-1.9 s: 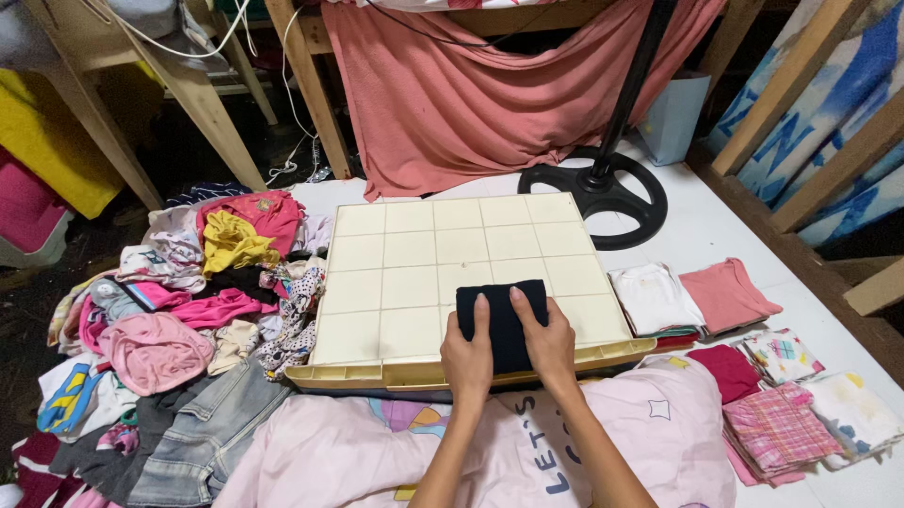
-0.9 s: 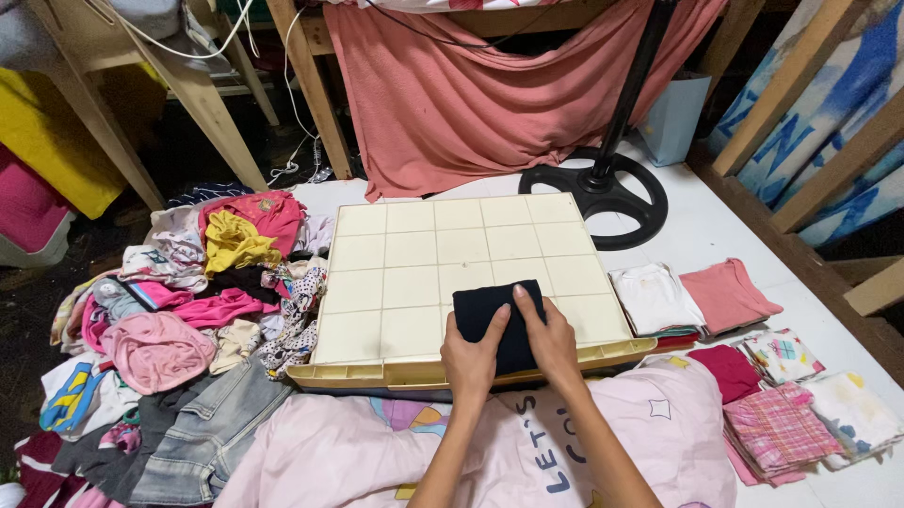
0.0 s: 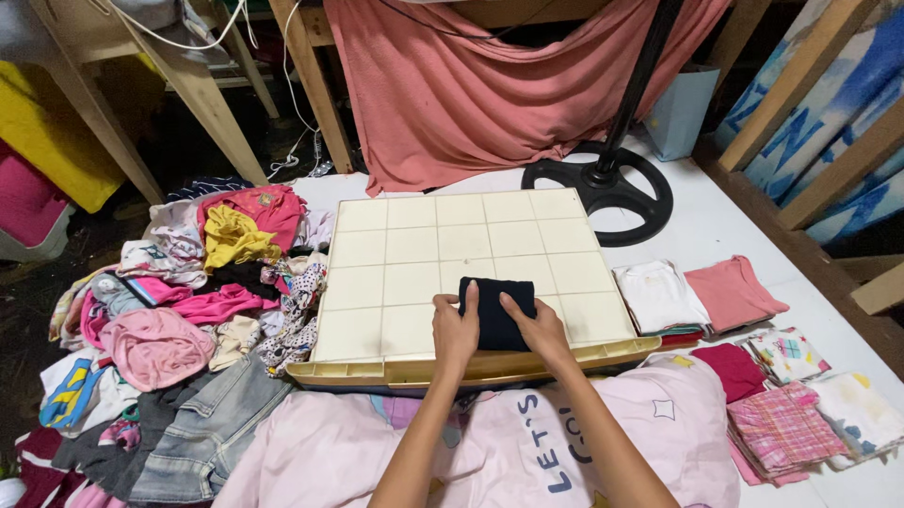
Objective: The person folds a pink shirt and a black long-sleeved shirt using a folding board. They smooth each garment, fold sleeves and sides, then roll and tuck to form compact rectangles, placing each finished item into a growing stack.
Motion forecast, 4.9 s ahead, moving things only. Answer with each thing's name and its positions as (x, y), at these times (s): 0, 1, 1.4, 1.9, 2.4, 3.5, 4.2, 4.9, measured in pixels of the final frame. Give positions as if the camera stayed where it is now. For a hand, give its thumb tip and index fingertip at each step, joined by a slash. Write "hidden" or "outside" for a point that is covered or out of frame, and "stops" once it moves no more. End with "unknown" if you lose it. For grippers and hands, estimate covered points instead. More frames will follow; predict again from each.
left hand: (473, 283)/(452, 298) (474, 293)/(450, 302) (463, 329)/(457, 338) (470, 334)/(464, 344) (472, 338)/(467, 352) (475, 338)/(468, 344) (470, 340)/(463, 351) (472, 352)/(459, 363)
right hand: (501, 298)/(515, 305) (499, 302)/(531, 298) (530, 326)/(536, 337) (526, 335)/(535, 342) (528, 338)/(535, 343) (532, 340)/(538, 346) (528, 328)/(540, 324) (464, 315)/(472, 285)

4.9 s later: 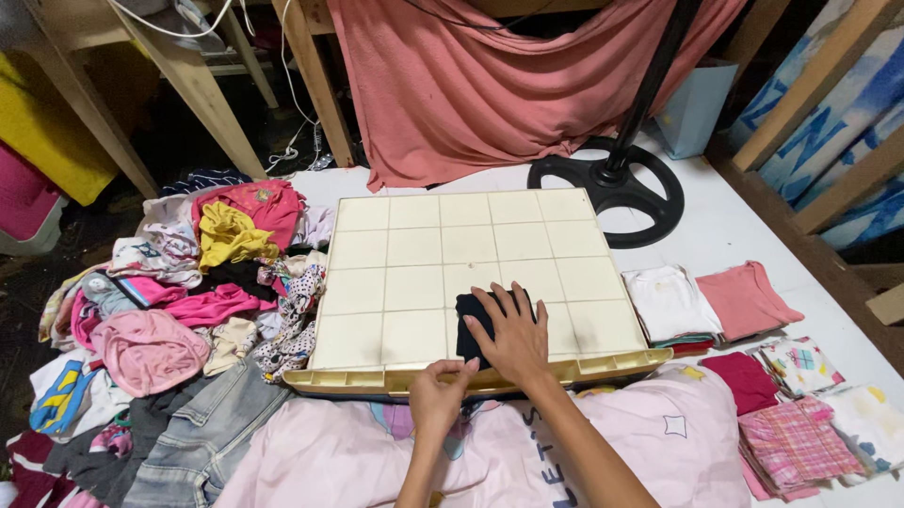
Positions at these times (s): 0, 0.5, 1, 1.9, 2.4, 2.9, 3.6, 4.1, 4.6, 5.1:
folded black shirt: (493, 326) (492, 325) (500, 322) (607, 334) (668, 358) (778, 377) (854, 428) (859, 423) (864, 416) (857, 414)
left hand: (476, 360)/(462, 370) (481, 308)/(441, 304) (514, 321)/(472, 313) (613, 312)/(584, 288) (690, 319)/(668, 311) (755, 355)/(725, 335) (754, 367)/(734, 349) (744, 364)/(727, 348) (725, 352)/(710, 339) (678, 324)/(667, 312)
right hand: (468, 321)/(476, 290) (484, 316)/(483, 286) (515, 318)/(517, 291) (638, 331)/(634, 318) (720, 352)/(720, 338) (852, 383)/(825, 377) (900, 432)/(899, 450) (899, 422)/outside (850, 414)/outside (830, 370)/(872, 356)

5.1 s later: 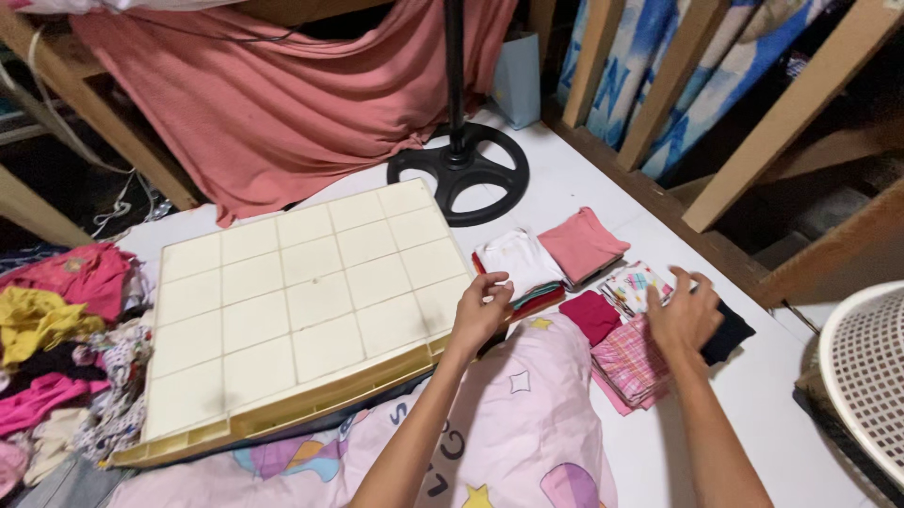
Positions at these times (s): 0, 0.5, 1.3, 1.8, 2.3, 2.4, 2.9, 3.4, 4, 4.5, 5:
hot pink garment: (42, 399) (42, 399) (42, 399) (42, 399) (42, 399) (42, 399) (42, 399) (42, 399) (63, 399) (57, 391) (91, 400)
light pink garment: (8, 463) (8, 463) (8, 463) (8, 463) (8, 463) (8, 463) (8, 463) (8, 463) (8, 463) outside outside
left hand: (510, 288)/(505, 279) (418, 288)/(416, 277) (216, 340)/(220, 327) (80, 420)/(82, 413) (112, 475)/(77, 470) (109, 474)/(77, 467) (105, 464)/(74, 463) (77, 445)/(53, 447) (57, 431)/(53, 432) (45, 382)/(39, 373) (115, 418)/(121, 390)
right hand: (649, 291)/(674, 270) (497, 251)/(507, 233) (275, 316)/(276, 298) (153, 389)/(153, 374) (156, 407)/(157, 390) (167, 402)/(168, 384) (195, 389)/(195, 371) (188, 389)/(185, 376) (190, 388)/(193, 373) (155, 402)/(155, 363) (128, 437)/(130, 422)

